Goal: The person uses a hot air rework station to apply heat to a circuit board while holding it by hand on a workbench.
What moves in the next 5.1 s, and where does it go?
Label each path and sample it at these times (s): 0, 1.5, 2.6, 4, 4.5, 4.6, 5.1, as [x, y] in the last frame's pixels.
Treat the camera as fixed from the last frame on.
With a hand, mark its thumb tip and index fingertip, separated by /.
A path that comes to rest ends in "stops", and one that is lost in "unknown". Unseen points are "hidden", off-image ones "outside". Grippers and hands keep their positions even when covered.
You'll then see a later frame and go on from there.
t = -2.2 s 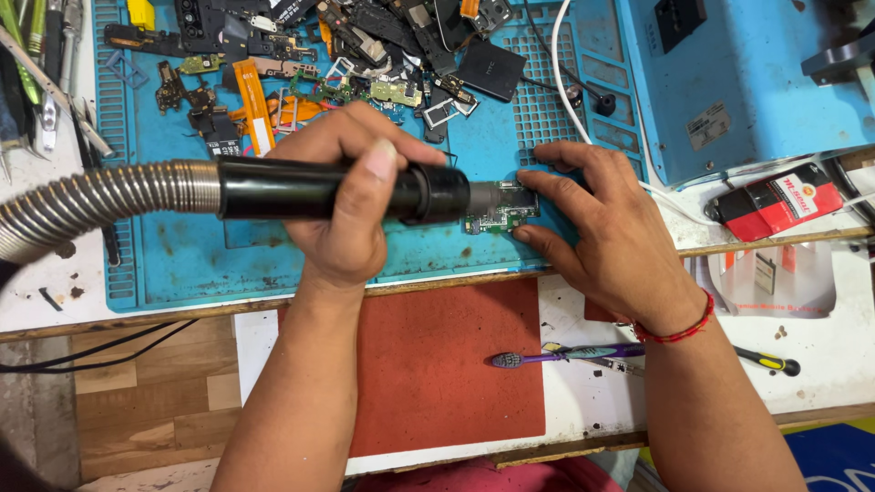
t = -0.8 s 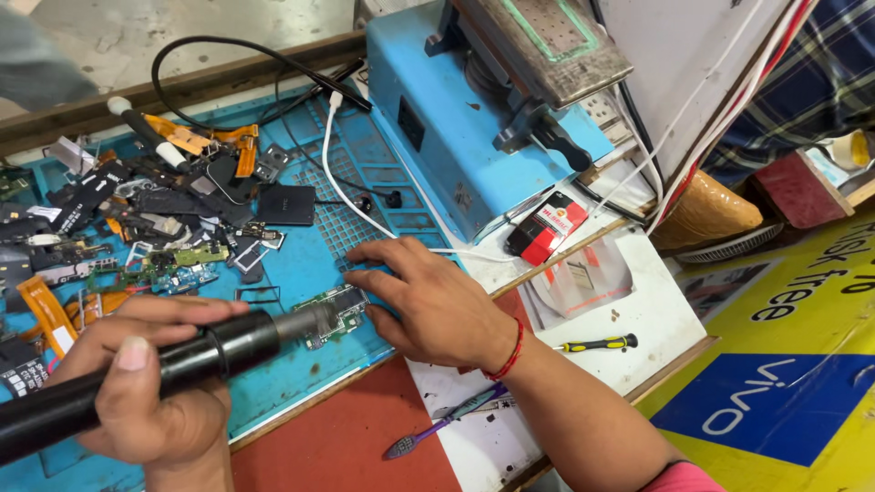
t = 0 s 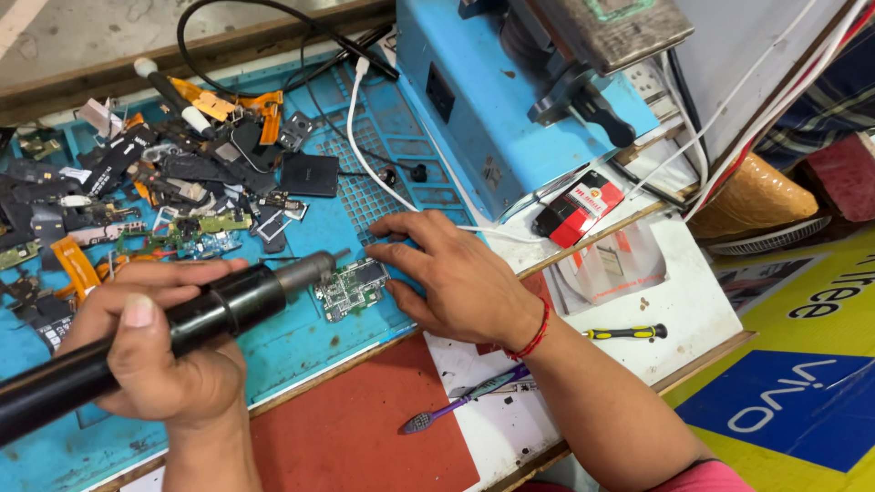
black hot air gun handpiece: [157, 335] [172, 332] [167, 332] [181, 341] [177, 339] [165, 342] [180, 342]
left hand: [145, 309]/[190, 311] [162, 295]/[211, 303] [177, 290]/[206, 296] [191, 299]/[221, 314] [187, 296]/[220, 309] [181, 296]/[214, 306] [198, 301]/[220, 318]

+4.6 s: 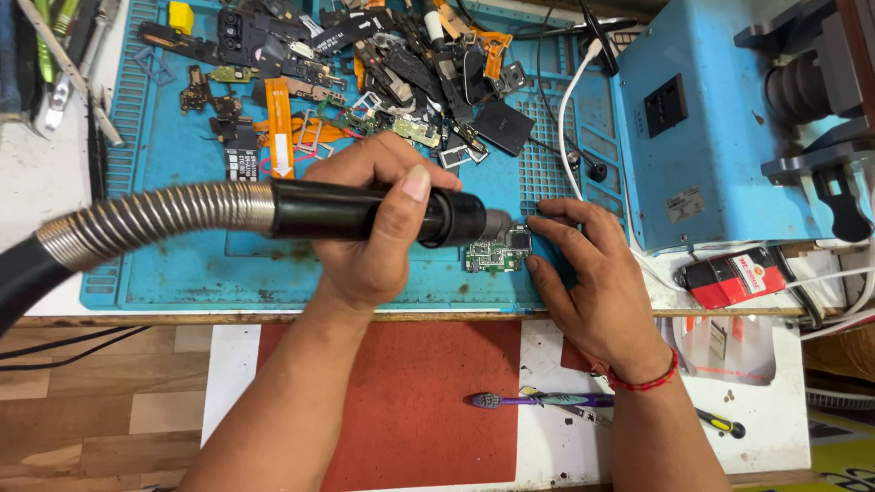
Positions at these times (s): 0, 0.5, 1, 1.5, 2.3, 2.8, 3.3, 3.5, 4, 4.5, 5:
black hot air gun handpiece: [376, 215] [387, 222] [385, 229] [390, 228] [393, 237] [390, 228] [389, 233] [389, 229] [370, 223] [377, 229] [375, 232]
left hand: [420, 181]/[423, 204] [430, 193]/[423, 217] [426, 199]/[424, 222] [416, 197]/[416, 216] [426, 207]/[425, 228] [415, 198]/[423, 222] [423, 197]/[421, 224] [430, 200]/[427, 219] [409, 190]/[407, 212] [413, 204]/[411, 215] [416, 209]/[418, 221]
right hand: [533, 262]/[532, 221] [530, 261]/[529, 222] [531, 262]/[531, 223] [537, 263]/[540, 223] [537, 263]/[536, 223] [537, 264]/[539, 225] [538, 266]/[538, 223] [536, 266]/[535, 225] [531, 261]/[532, 228] [509, 277]/[516, 227] [533, 267]/[528, 226]

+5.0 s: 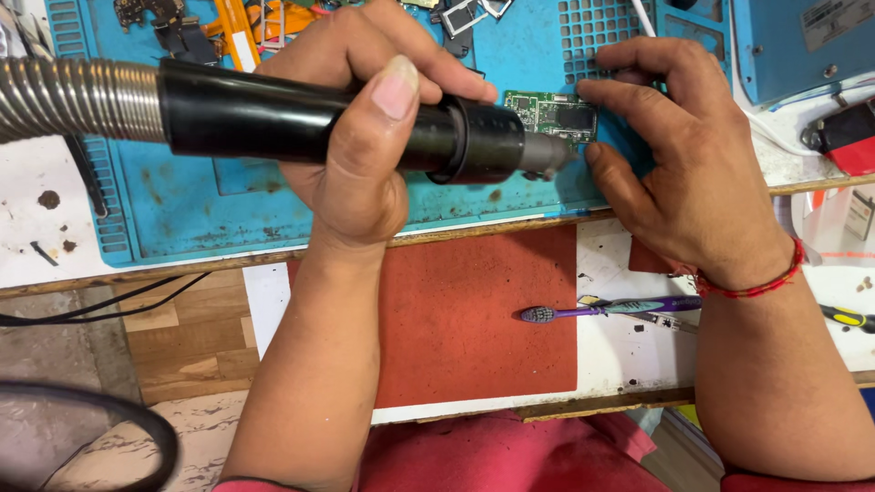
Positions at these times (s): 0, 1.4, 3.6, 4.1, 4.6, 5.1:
black hot air gun handpiece: [344, 126] [347, 137] hidden hidden [440, 47] [400, 167]
small green circuit board: [551, 120] [546, 127] hidden hidden hidden [582, 128]

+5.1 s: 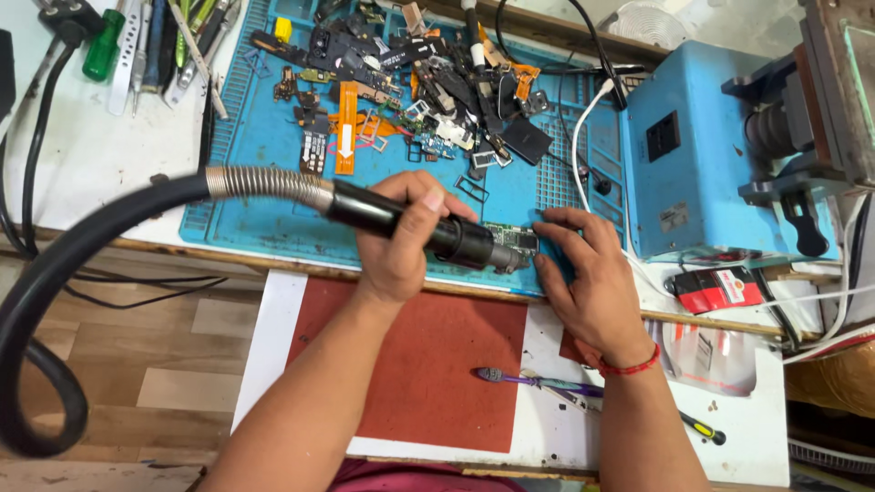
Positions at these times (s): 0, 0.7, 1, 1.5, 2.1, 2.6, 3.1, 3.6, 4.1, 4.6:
black hot air gun handpiece: [410, 225] [405, 223] [408, 224] [409, 228] [408, 217] [407, 216] [408, 218] [398, 212] [410, 217] [409, 221]

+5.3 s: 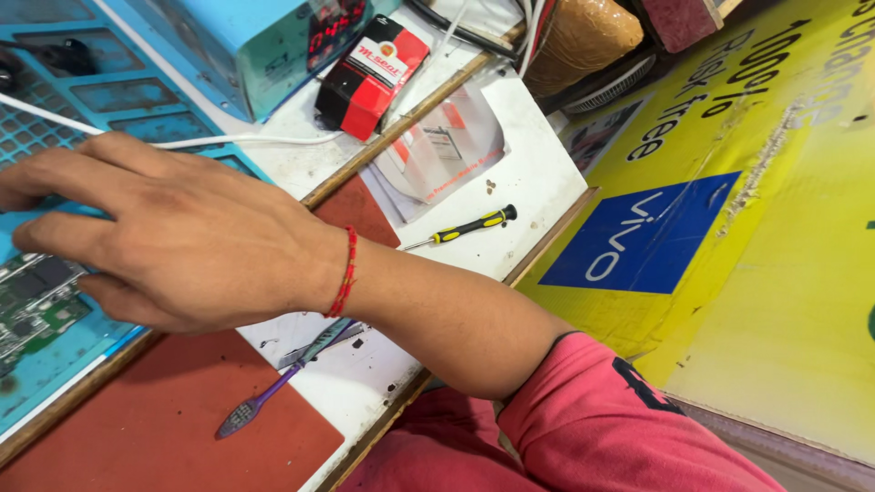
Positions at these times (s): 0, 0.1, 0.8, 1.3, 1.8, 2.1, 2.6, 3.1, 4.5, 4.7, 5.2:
black hot air gun handpiece: outside [7, 375] outside outside outside outside outside outside outside outside outside
small green circuit board: [33, 303] [31, 299] [93, 301] [68, 292] [75, 290] [78, 296] [79, 292] [78, 293] [85, 296] [92, 299] [102, 296]
left hand: outside/[42, 294] outside/[29, 306] outside outside outside outside outside outside outside outside outside
right hand: [92, 282]/[26, 245] [101, 280]/[36, 245] [154, 276]/[105, 250] [163, 263]/[100, 246] [169, 264]/[107, 247] [171, 261]/[113, 246] [167, 258]/[119, 244] [172, 255]/[118, 243] [168, 268]/[110, 250] [172, 269]/[113, 250] [177, 269]/[124, 246]

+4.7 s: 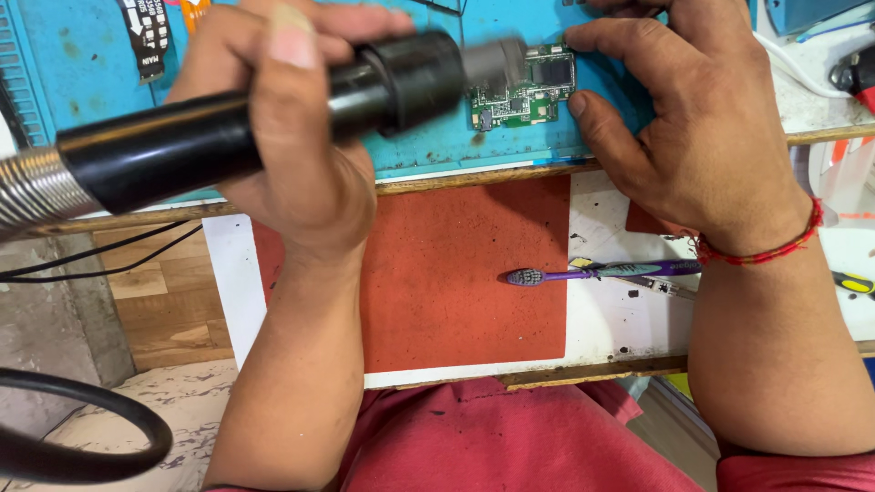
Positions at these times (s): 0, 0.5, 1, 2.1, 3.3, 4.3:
black hot air gun handpiece: [271, 120] [277, 126] [254, 110] [271, 136] [256, 125] [241, 136]
small green circuit board: [522, 86] [527, 89] [523, 76] [533, 69] [559, 80] [553, 67]
left hand: [296, 27]/[326, 66] [296, 57]/[333, 83] [281, 27]/[317, 59] [299, 54]/[336, 78] [279, 51]/[319, 69] [251, 55]/[302, 77]
right hand: [593, 105]/[592, 53] [593, 108]/[600, 56] [602, 111]/[606, 50] [616, 99]/[608, 44] [600, 124]/[599, 52] [606, 114]/[615, 52]

